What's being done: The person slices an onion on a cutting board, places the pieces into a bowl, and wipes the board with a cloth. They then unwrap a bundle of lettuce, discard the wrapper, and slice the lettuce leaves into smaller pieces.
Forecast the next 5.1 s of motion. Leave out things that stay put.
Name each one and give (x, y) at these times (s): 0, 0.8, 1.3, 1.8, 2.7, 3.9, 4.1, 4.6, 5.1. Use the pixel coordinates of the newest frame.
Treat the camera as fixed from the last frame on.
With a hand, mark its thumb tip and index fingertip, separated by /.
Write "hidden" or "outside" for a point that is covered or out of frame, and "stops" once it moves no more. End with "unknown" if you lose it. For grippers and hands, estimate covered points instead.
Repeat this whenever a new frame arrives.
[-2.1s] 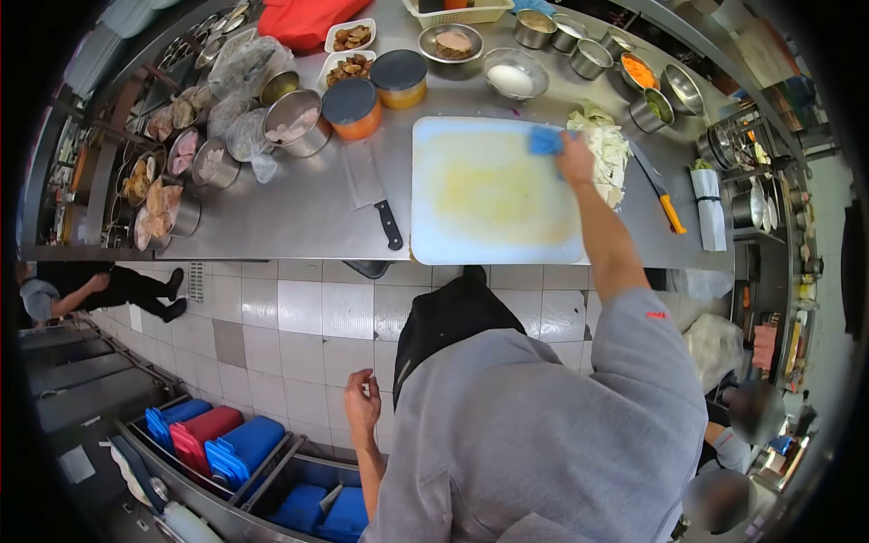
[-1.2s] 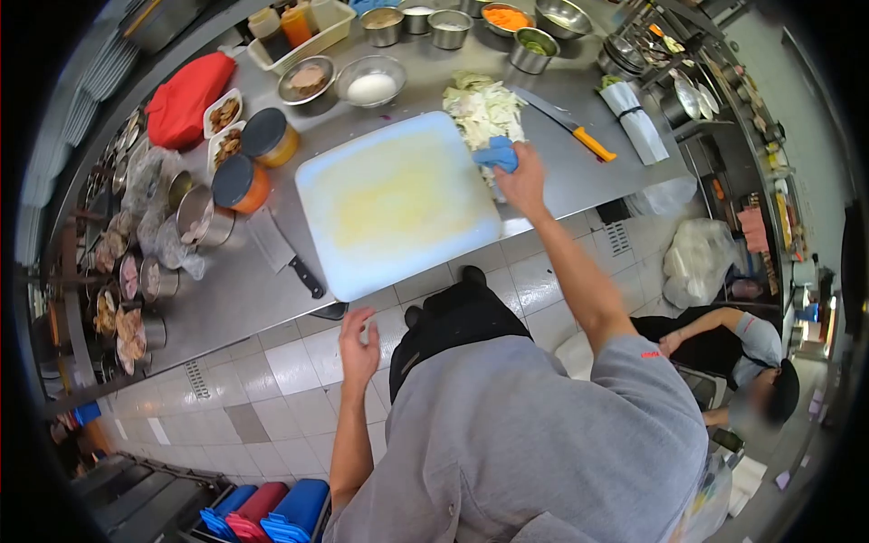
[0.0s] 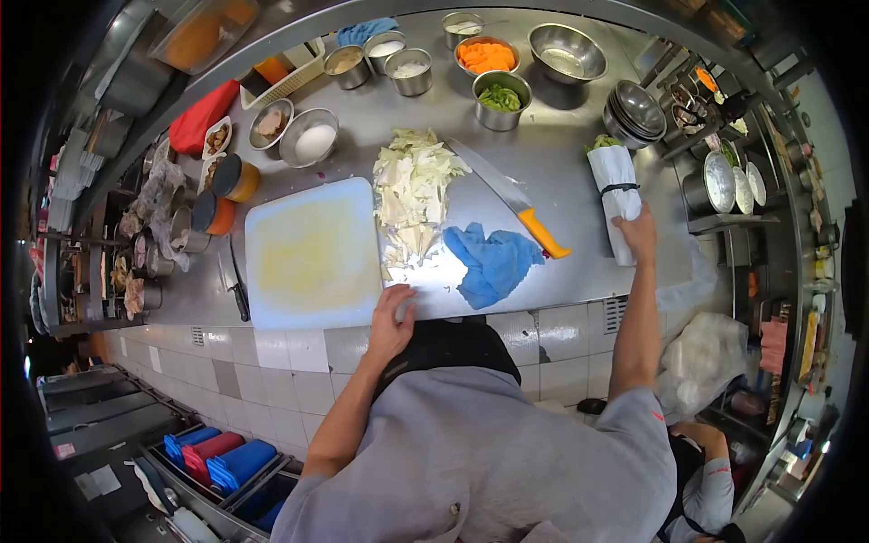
white paper wrapper: (618, 198) (303, 243) (287, 249) (285, 240) (284, 233) (272, 244) (270, 247) (262, 248) (255, 252)
black tie strap: (618, 187) (303, 241) (298, 243) (298, 231) (294, 219) (293, 227) (292, 229) stops
left hand: (412, 306)/(412, 291) (310, 271)/(298, 258) (307, 261)/(298, 252) (301, 246)/(298, 244) (299, 227)/(289, 215) (300, 232)/(293, 223) (300, 232)/(291, 222) (291, 227)/(283, 220) (307, 241)/(298, 237)
right hand: (615, 219)/(637, 202) (333, 259)/(317, 227) (309, 243)/(302, 233) (309, 235)/(301, 220) (305, 222)/(300, 208) (305, 218)/(304, 216) (303, 220)/(303, 217) stops

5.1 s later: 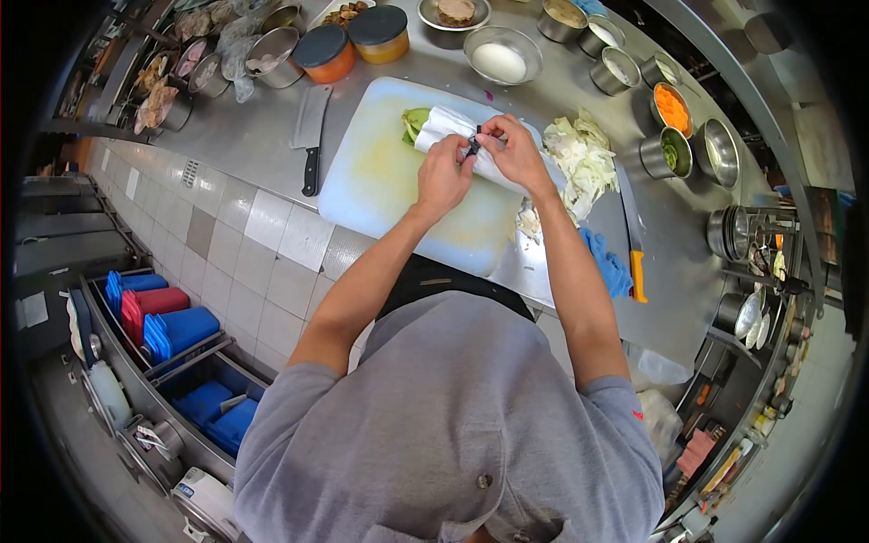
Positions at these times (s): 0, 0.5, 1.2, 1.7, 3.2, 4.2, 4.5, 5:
white paper wrapper: (478, 152) (485, 160) (552, 129) (480, 132) (471, 127) (475, 155) (545, 190) (575, 202)
black tie strap: (472, 144) (457, 144) (431, 139) (605, 260) (685, 265) stops
large light green lettuce head: hidden hidden hidden hidden (483, 203) (498, 162) (573, 195) (595, 208)
slim darker lettuce head: hidden hidden hidden hidden (429, 151) (454, 140) (564, 180) (611, 214)
left hand: (471, 160)/(463, 148) (432, 126)/(428, 122) (492, 154)/(506, 125) (448, 151)/(464, 107) (405, 168)/(410, 168) (426, 122)/(424, 113) (531, 144)/(534, 135) (518, 209)/(509, 185)
right hand: (478, 142)/(483, 134) (500, 159)/(513, 126) (433, 187)/(427, 163) (669, 259)/(664, 270) (484, 147)/(474, 147) (538, 166)/(545, 153) (615, 205)/(617, 195) (662, 188)/(670, 176)

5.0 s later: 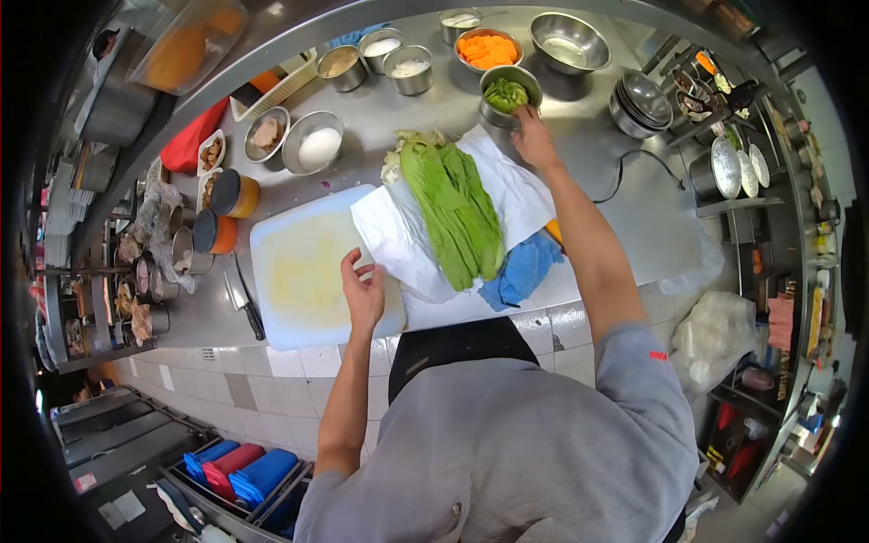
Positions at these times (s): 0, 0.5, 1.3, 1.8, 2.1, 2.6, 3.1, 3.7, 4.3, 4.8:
cylindrical steel container: (508, 95) (594, 172) (761, 281) (694, 253) (672, 242) (658, 248) (727, 253) (510, 346) (343, 288) (267, 181)
left hand: (378, 268)/(361, 253) (393, 282)/(388, 271) (670, 283)/(679, 267) (671, 286)/(676, 266) (667, 286)/(671, 267) (666, 285)/(670, 268) (672, 284)/(680, 266) (479, 377)/(499, 346) (347, 380)/(348, 382) (276, 357)/(275, 356)
right hand: (518, 132)/(516, 114) (600, 216)/(598, 210) (757, 306)/(756, 305) (697, 268)/(695, 260) (683, 251)/(679, 244) (668, 259)/(666, 253) (716, 273)/(723, 273) (535, 384)/(546, 376) (356, 301)/(361, 286) (272, 200)/(267, 188)

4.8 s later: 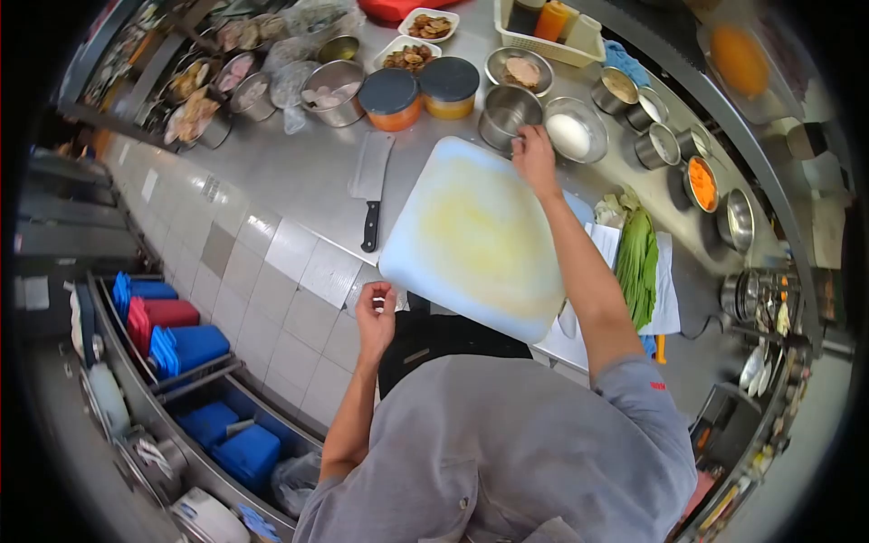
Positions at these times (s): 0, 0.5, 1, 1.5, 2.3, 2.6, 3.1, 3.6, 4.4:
black tie strap: (702, 330) (702, 330) (702, 330) (702, 330) (666, 358) (642, 327) (641, 312) (639, 283) (678, 273)
large light green lettuce head: (637, 265) (637, 265) (637, 265) (632, 281) (489, 194) (452, 224) (444, 232) stops
long knife with orange handle: (660, 348) (660, 348) (661, 340) (643, 335) (675, 313) (596, 277) (594, 261) (606, 249) (580, 270)
left hand: (391, 289)/(389, 287) (407, 222)/(408, 217) (552, 258)/(558, 252) (647, 254)/(630, 235) (491, 156)/(525, 147) (472, 222)/(481, 196) (521, 275)/(529, 253) (641, 307)/(635, 295) (671, 352)/(688, 329)
right hand: (515, 142)/(520, 127) (592, 296)/(602, 291) (664, 342)/(674, 338) (657, 349)/(667, 343) (655, 356)/(658, 348) (590, 324)/(596, 318) (593, 308)/(612, 289) (610, 310)/(628, 292) (590, 324)/(596, 313)

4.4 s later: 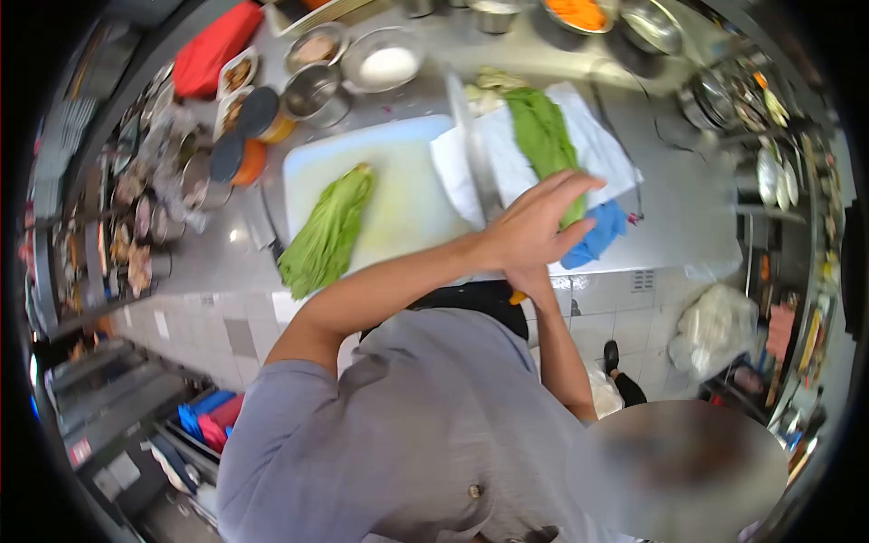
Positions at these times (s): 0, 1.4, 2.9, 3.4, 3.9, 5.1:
large light green lettuce head: (329, 231) (351, 238) (298, 204) stops
long knife with orange handle: (483, 179) (360, 192) (477, 195) (472, 215) (479, 198) (407, 243)
single lettuce leaf: hidden hidden hidden (237, 165) (391, 198) (398, 187)
left hand: (589, 226)/(599, 183) (363, 223)/(350, 203) (321, 182)/(296, 172) (216, 171)/(210, 159) (346, 226)/(340, 225) (378, 206)/(376, 202)
right hand: (494, 236)/(500, 219) (423, 232)/(423, 222) (493, 220)/(499, 222) (493, 250)/(502, 253) (498, 241)/(506, 244) (447, 284)/(457, 281)

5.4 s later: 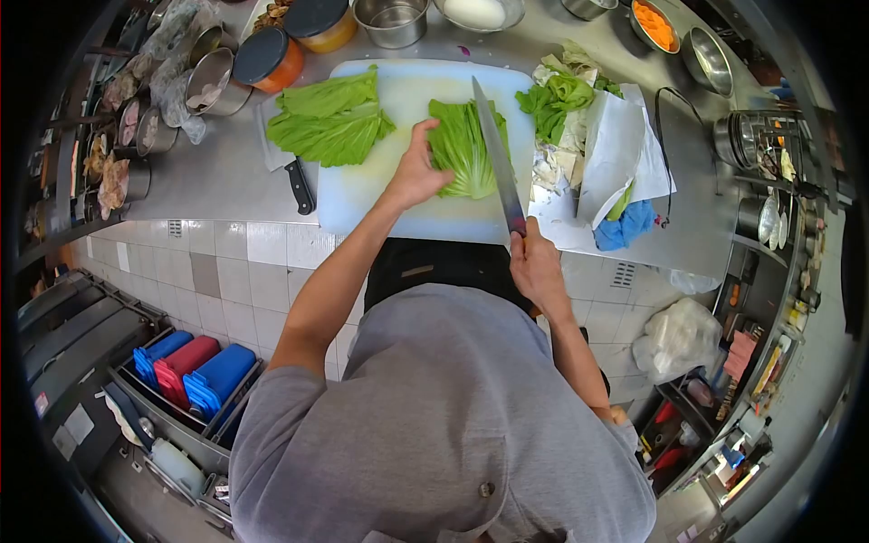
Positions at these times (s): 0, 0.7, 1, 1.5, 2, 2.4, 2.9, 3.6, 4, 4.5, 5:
long knife with orange handle: (504, 179) (484, 169) (489, 167) (559, 171) (569, 191) (542, 177) (511, 187) (492, 192) (479, 178) (473, 173) (443, 167)
single lettuce leaf: (466, 148) (458, 157) (458, 158) (492, 151) (515, 156) (473, 156) (470, 156) (475, 152) (471, 147) (456, 152) (468, 148)
left hand: (452, 168)/(447, 150) (446, 193)/(449, 169) (443, 193)/(444, 171) (478, 182)/(479, 160) (500, 147)/(512, 127) (454, 179)/(448, 158) (470, 163)/(476, 148) (453, 168)/(457, 156) (450, 168)/(453, 157) (412, 175)/(412, 162) (426, 179)/(432, 167)
right hand: (516, 235)/(524, 233) (507, 238)/(514, 231) (505, 214)/(512, 202) (561, 226)/(568, 217) (566, 239)/(571, 235) (554, 241)/(559, 241) (541, 248)/(546, 237) (527, 259)/(535, 247) (511, 245)/(516, 229) (503, 236)/(510, 227) (473, 229)/(478, 216)

